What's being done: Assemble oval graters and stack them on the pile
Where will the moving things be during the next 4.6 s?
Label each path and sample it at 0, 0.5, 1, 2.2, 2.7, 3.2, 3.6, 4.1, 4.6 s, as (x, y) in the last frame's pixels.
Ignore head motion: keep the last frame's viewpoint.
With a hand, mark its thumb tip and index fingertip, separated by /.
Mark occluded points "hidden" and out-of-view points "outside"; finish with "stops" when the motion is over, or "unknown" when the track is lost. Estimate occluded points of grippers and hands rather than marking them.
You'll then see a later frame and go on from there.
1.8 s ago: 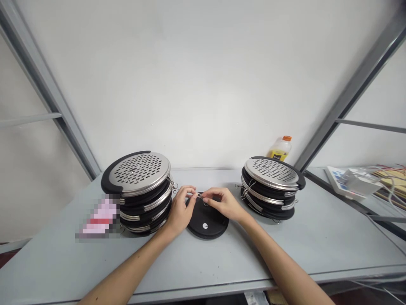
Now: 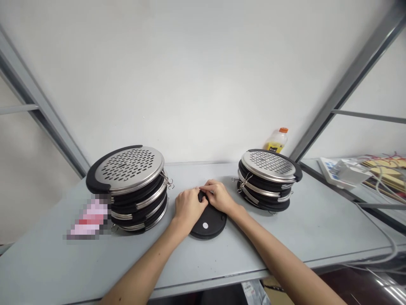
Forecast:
oval metal grater with black back and wire clip: (206, 216) (205, 216) (206, 216) (204, 206) (216, 204) (212, 206) (209, 206) (256, 161) (272, 157)
left hand: (201, 197)/(201, 197) (201, 198)/(198, 195) (202, 198)/(204, 195) (193, 216)/(197, 197) (192, 227)/(207, 214) (184, 215)/(196, 205) (178, 211)/(184, 197) (190, 220)/(192, 196) (193, 220)/(199, 211)
right hand: (206, 191)/(196, 191) (205, 191)/(196, 194) (209, 191)/(200, 191) (216, 208)/(212, 196) (224, 186)/(219, 192) (241, 190)/(221, 187) (236, 217)/(232, 192) (286, 177)/(272, 164) (293, 169)/(281, 159)

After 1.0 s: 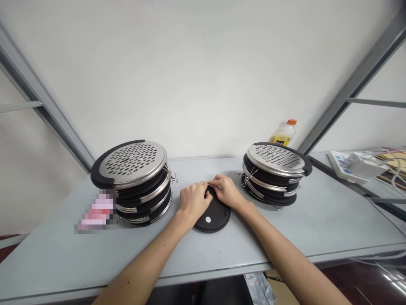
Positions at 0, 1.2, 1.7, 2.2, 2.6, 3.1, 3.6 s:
oval metal grater with black back and wire clip: (210, 209) (207, 200) (220, 198) (216, 200) (212, 200) (263, 154) (280, 150)
left hand: (206, 192)/(207, 189) (197, 209)/(200, 191) (196, 221)/(211, 208) (188, 209)/(200, 199) (182, 205)/(187, 191) (194, 213)/(195, 190) (197, 214)/(203, 205)
right hand: (212, 185)/(204, 185) (219, 202)/(216, 190) (228, 181)/(223, 186) (245, 184)/(225, 181) (240, 211)/(236, 186) (294, 170)/(281, 157) (302, 162)/(289, 151)

